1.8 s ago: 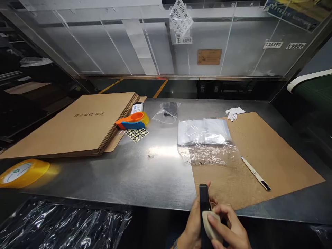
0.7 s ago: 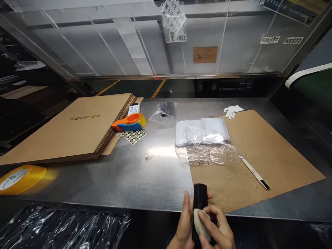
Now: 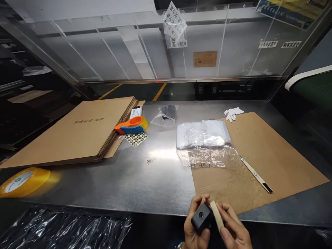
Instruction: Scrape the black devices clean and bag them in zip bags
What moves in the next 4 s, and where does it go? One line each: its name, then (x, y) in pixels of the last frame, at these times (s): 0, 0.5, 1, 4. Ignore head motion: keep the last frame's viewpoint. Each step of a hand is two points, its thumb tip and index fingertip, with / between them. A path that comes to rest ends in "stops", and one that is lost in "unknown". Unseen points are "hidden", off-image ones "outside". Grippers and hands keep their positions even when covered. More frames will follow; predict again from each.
black plastic device shell: (202, 219) (200, 209) (210, 238) (203, 221)
beige wedge-shaped eraser: (217, 217) (223, 181) stops
left hand: (205, 231)/(207, 204) (206, 213)/(197, 188) (212, 243)/(218, 229) (194, 199)/(213, 195)
right hand: (224, 228)/(216, 207) (224, 186)/(222, 175) (214, 224)/(212, 225) (247, 175)/(248, 171)

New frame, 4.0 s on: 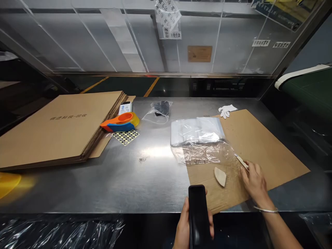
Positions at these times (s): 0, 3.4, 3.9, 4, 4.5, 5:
black plastic device shell: (199, 217) (159, 220) (160, 222) (160, 222) (168, 204) (180, 203)
white utility knife: (245, 165) hidden hidden hidden (201, 225) (196, 228)
left hand: (189, 196)/(208, 191) (136, 234)/(143, 200) (141, 234)/(143, 204) (141, 233)/(143, 203) (153, 205)/(173, 193) (166, 194)/(186, 195)

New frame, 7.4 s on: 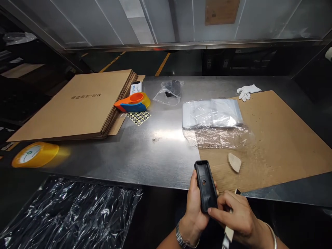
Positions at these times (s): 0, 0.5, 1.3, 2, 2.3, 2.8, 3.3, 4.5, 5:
black plastic device shell: (206, 187) (213, 192) (196, 184) (193, 186) (193, 187) (193, 187) (193, 187) hidden (208, 187)
white utility knife: (231, 220) (237, 223) (241, 210) (240, 214) (243, 216) (244, 216) (244, 214) (234, 226) (234, 205)
left hand: (197, 171)/(211, 180) (204, 174)/(216, 189) (182, 173)/(203, 178) (179, 176)/(202, 178) (179, 178)/(202, 180) stops
right hand: (219, 216)/(209, 212) (220, 223)/(217, 228) (230, 207)/(234, 219) (229, 211)/(221, 196) (230, 213)/(223, 197) (229, 212)/(222, 196) (229, 210)/(222, 194) (220, 213)/(224, 235) (223, 206)/(222, 208)

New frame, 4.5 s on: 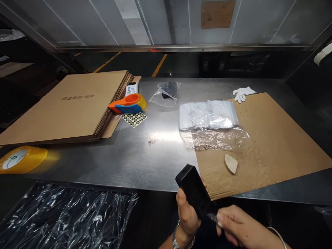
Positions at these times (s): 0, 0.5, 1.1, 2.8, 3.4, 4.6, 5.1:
black plastic device shell: hidden (205, 189) (216, 199) (215, 203) (209, 201) (217, 203) (219, 203)
white utility knife: (231, 228) (231, 207) (228, 201) (229, 181) (230, 205) (236, 198) (236, 201)
right hand: (217, 215)/(221, 238) (219, 208)/(218, 211) (213, 202)/(222, 204) (218, 179)/(220, 190) (220, 224)/(213, 187) (231, 194)/(223, 192) (226, 197)/(222, 198)

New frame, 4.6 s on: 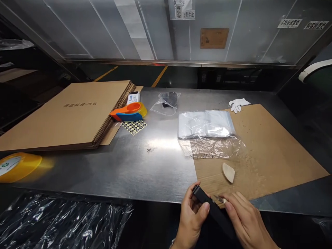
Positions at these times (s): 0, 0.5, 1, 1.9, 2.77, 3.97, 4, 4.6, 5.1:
black plastic device shell: hidden (218, 199) (222, 200) (224, 210) (211, 194) (240, 188) stops
white utility knife: (233, 207) (233, 211) (233, 209) (233, 208) (251, 187) hidden hidden hidden (260, 176)
left hand: (209, 202)/(200, 183) (212, 203)/(201, 183) (212, 204)/(203, 184) (213, 207)/(203, 185) (196, 186)/(196, 186) (215, 153)/(218, 152) (215, 153)/(218, 152) (218, 143)/(220, 133) (214, 143)/(216, 129)
right hand: (229, 203)/(220, 201) (223, 206)/(220, 208) (223, 203)/(221, 211) (222, 201)/(218, 206) (238, 181)/(237, 176) (219, 135)/(218, 137) (219, 135)/(218, 137) (223, 130)/(222, 135) (233, 145)/(228, 149)

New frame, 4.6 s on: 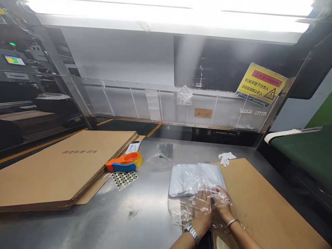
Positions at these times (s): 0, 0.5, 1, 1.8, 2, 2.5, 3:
black plastic device shell: (206, 241) (206, 241) (206, 241) outside outside outside outside
clear zip bag: hidden (204, 197) (212, 216) outside outside outside outside
left hand: (209, 204)/(210, 190) (205, 204)/(207, 186) (209, 224)/(209, 239) outside outside outside outside
right hand: (212, 187)/(212, 194) (222, 208)/(218, 212) (218, 229)/(218, 235) outside unknown

